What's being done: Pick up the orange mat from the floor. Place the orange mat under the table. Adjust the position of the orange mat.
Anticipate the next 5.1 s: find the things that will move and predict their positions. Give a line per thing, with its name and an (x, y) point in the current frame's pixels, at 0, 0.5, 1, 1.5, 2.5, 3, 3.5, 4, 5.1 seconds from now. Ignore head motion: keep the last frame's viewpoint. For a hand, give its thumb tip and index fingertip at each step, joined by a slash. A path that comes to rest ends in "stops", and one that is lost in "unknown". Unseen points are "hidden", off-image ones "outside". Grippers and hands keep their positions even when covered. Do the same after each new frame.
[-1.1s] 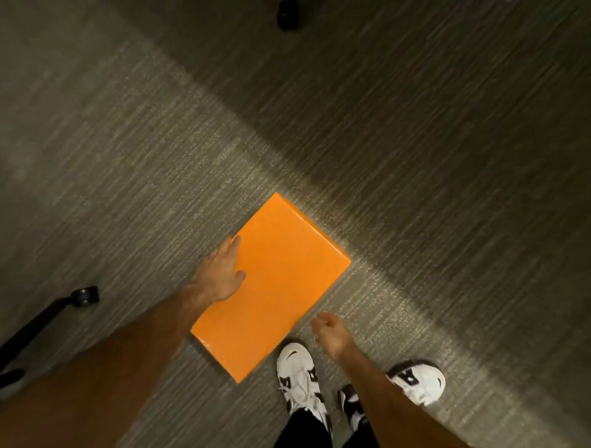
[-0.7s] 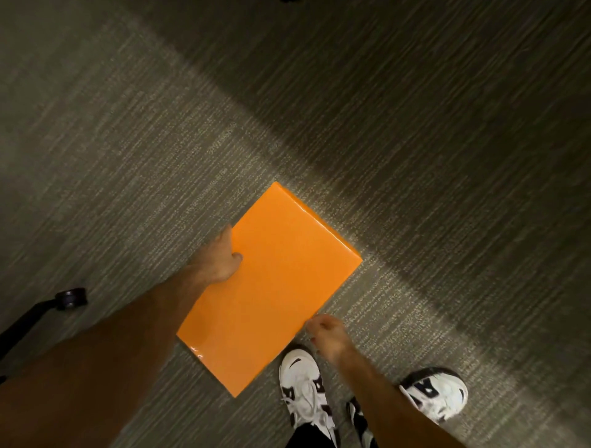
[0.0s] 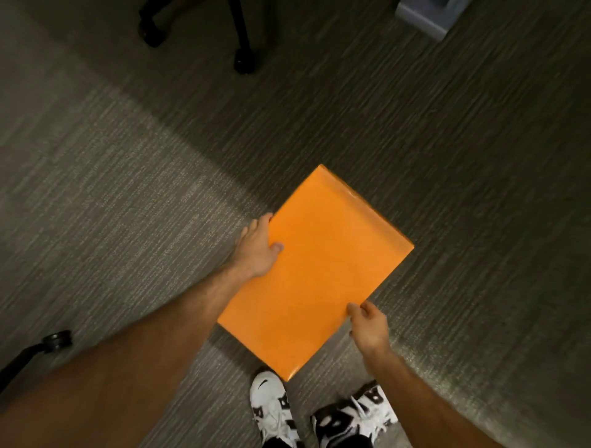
orange rectangular mat: (312, 272) (443, 176) (443, 149) (459, 112) (464, 103) (476, 88) (501, 57) (507, 50) (501, 52)
left hand: (283, 238)/(270, 209) (396, 156)/(384, 114) (414, 137)/(407, 96) (438, 97)/(428, 60) (416, 156)/(434, 114) (428, 139)/(450, 93) (456, 100)/(478, 55) (467, 91)/(484, 38) (460, 66)/(443, 61)
right hand: (355, 301)/(352, 304) (505, 204)/(516, 211) (471, 186)/(488, 172) (490, 128)/(509, 120) (427, 162)/(465, 132) (439, 144)/(480, 114) (464, 107)/(507, 77) (497, 79)/(526, 63) (494, 80)/(538, 75)

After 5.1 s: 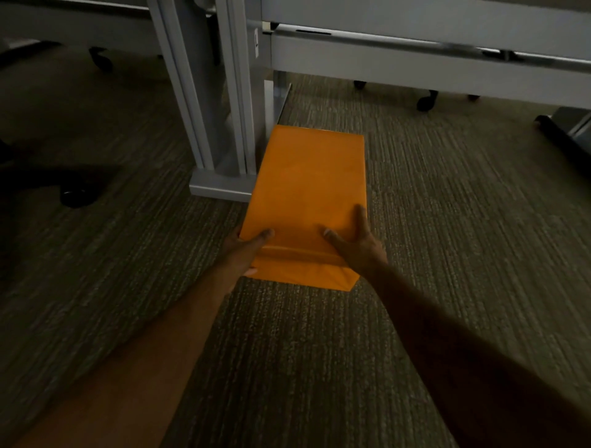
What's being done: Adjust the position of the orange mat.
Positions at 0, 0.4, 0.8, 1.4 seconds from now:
orange rectangular mat: (310, 199) (301, 194) (299, 183) (299, 182)
left hand: (275, 228)/(257, 225) (264, 218)/(246, 221) (266, 203)/(234, 189) (282, 224)/(281, 201)
right hand: (323, 229)/(362, 205) (311, 218)/(350, 198) (307, 204)/(344, 187) (303, 216)/(311, 203)

